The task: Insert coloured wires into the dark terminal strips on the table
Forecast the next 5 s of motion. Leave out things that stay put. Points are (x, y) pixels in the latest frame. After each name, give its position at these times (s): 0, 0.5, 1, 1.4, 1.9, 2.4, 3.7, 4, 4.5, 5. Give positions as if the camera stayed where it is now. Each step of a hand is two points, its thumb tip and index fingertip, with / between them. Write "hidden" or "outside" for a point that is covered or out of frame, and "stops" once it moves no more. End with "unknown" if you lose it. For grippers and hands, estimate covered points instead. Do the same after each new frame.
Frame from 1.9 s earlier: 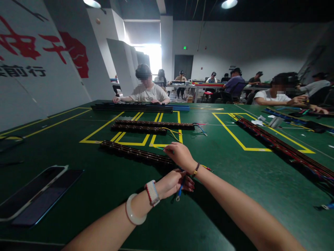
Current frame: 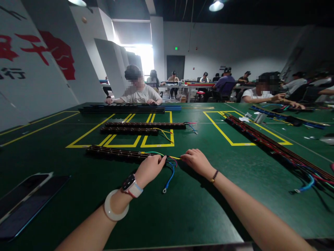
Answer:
yellow wire with red tip: (176, 158) (176, 162) (178, 162) (177, 161) (176, 159) (167, 163) (170, 153) (173, 150) (176, 143) (176, 143)
green and yellow wire with ring terminal: (153, 153) (161, 145) (183, 173) (177, 164) (173, 161) (167, 165) (172, 179) (175, 176) (178, 164) (145, 154)
left hand: (168, 158)/(162, 167) (168, 154)/(167, 153) (178, 169)/(172, 172) (176, 166)/(176, 171) (179, 166)/(183, 169) (176, 164)/(180, 167) (175, 164)/(175, 172) (175, 162)/(177, 170) (173, 166)/(180, 168) (177, 170)/(183, 169)
right hand: (183, 160)/(181, 158) (184, 163)/(182, 164) (183, 163)/(183, 164) (183, 167)/(182, 166) (185, 166)/(182, 164) (175, 175)/(172, 175) (180, 152)/(176, 152) (182, 158)/(178, 154) (181, 167)/(175, 166) (150, 153)/(149, 154)

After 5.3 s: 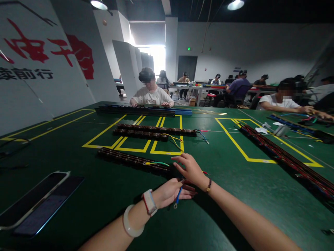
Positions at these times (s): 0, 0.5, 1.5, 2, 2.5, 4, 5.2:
yellow wire with red tip: (205, 173) (185, 170) (186, 166) (187, 167) (187, 168) (187, 166) (189, 161)
green and yellow wire with ring terminal: (158, 163) (158, 163) (158, 162) (172, 158) (191, 180) (180, 170) (192, 184)
blue wire with ring terminal: (178, 195) (180, 177) (180, 188) (180, 188) (180, 188) hidden (189, 184)
left hand: (188, 182)/(192, 185) (184, 181)/(181, 190) (171, 166)/(169, 171) (177, 167)/(176, 163) (185, 177)/(181, 176) (192, 170)/(195, 175) (191, 169)/(193, 174)
right hand: (175, 165)/(172, 160) (192, 172)/(189, 171) (195, 167)/(191, 165) (194, 168)/(191, 167) (194, 170)/(191, 168) (192, 184)/(185, 175) (205, 184)/(195, 179)

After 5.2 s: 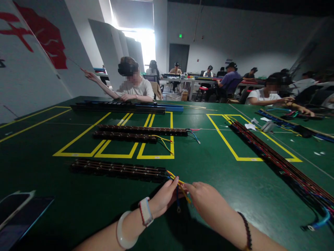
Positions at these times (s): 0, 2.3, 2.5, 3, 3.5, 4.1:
yellow wire with red tip: (176, 179) (181, 168) (181, 168) (182, 171) (186, 174) (186, 175)
green and yellow wire with ring terminal: (183, 191) (141, 170) (151, 168) stops
blue wire with ring terminal: (177, 200) (175, 202) (175, 199) (173, 196) (171, 184) (170, 195)
left hand: (180, 179)/(183, 184) (176, 181)/(180, 176) (182, 182)/(184, 180) (181, 181)/(183, 184) (172, 190)/(167, 196) (167, 178)/(164, 184)
right hand: (195, 195)/(185, 189) (145, 171)/(144, 170) (165, 166)/(161, 162) (188, 171)/(186, 170) stops

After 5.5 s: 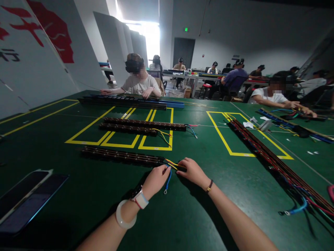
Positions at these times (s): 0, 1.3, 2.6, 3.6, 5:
yellow wire with red tip: (173, 163) (166, 170) (174, 161) stops
green and yellow wire with ring terminal: (173, 167) (172, 176) (174, 183) (140, 157) (145, 157)
blue wire with ring terminal: (168, 181) (165, 185) (162, 184) (162, 186) (164, 180)
left hand: (171, 168)/(170, 174) (172, 166)/(174, 172) (172, 168)/(174, 171) (174, 171)/(178, 166) (161, 160)/(159, 169)
right hand: (178, 173)/(178, 167) (172, 184)/(171, 175) (178, 181)/(170, 179) (145, 159)/(142, 155) (184, 162)/(182, 159)

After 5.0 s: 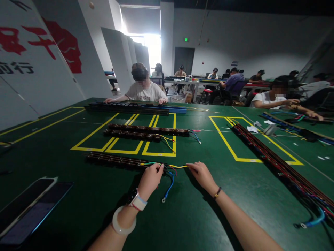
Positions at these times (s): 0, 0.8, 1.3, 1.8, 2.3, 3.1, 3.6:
yellow wire with red tip: (180, 167) (180, 168) (178, 168) (177, 168) (171, 170) (171, 174) (177, 164)
green and yellow wire with ring terminal: (150, 164) (183, 180) (178, 174) (176, 170) (171, 173) (175, 181) (175, 192)
blue wire with ring terminal: (170, 186) (170, 186) (172, 190) (174, 187) (171, 192) (169, 194) (167, 190)
left hand: (166, 166)/(164, 176) (176, 177)/(178, 171) (176, 176)/(175, 182) (176, 175)/(177, 179) (178, 173)/(182, 176) (178, 174)/(180, 178) (177, 174)/(177, 182)
right hand: (190, 168)/(187, 166) (189, 170)/(186, 168) (184, 179)/(184, 170) (187, 173)/(183, 172) (184, 183)/(176, 177) (184, 189)/(178, 185) (188, 166)/(182, 166)

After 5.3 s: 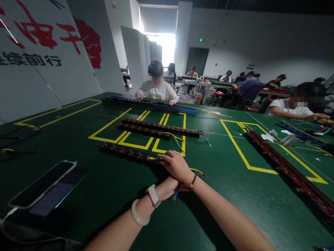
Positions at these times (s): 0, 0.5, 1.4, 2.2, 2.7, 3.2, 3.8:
yellow wire with red tip: (197, 170) (184, 167) (186, 167) (187, 167) (185, 169) (186, 167) (179, 169)
green and yellow wire with ring terminal: (156, 159) (162, 160) (160, 159) (193, 179) (185, 172) (185, 171) (180, 174)
blue wire with ring terminal: (177, 191) (180, 174) (179, 187) (179, 187) (183, 188) (186, 186) (181, 191)
left hand: (190, 176)/(194, 173) (184, 177)/(182, 187) (172, 161)/(169, 167) (186, 176)/(183, 174) (186, 175)/(184, 182) (190, 175)/(191, 177) (188, 173)/(189, 178)
right hand: (163, 163)/(160, 156) (194, 172)/(190, 169) (194, 170)/(191, 169) (194, 171)/(192, 169) (192, 179)/(192, 176) (197, 176)/(194, 177) (186, 190)/(183, 186)

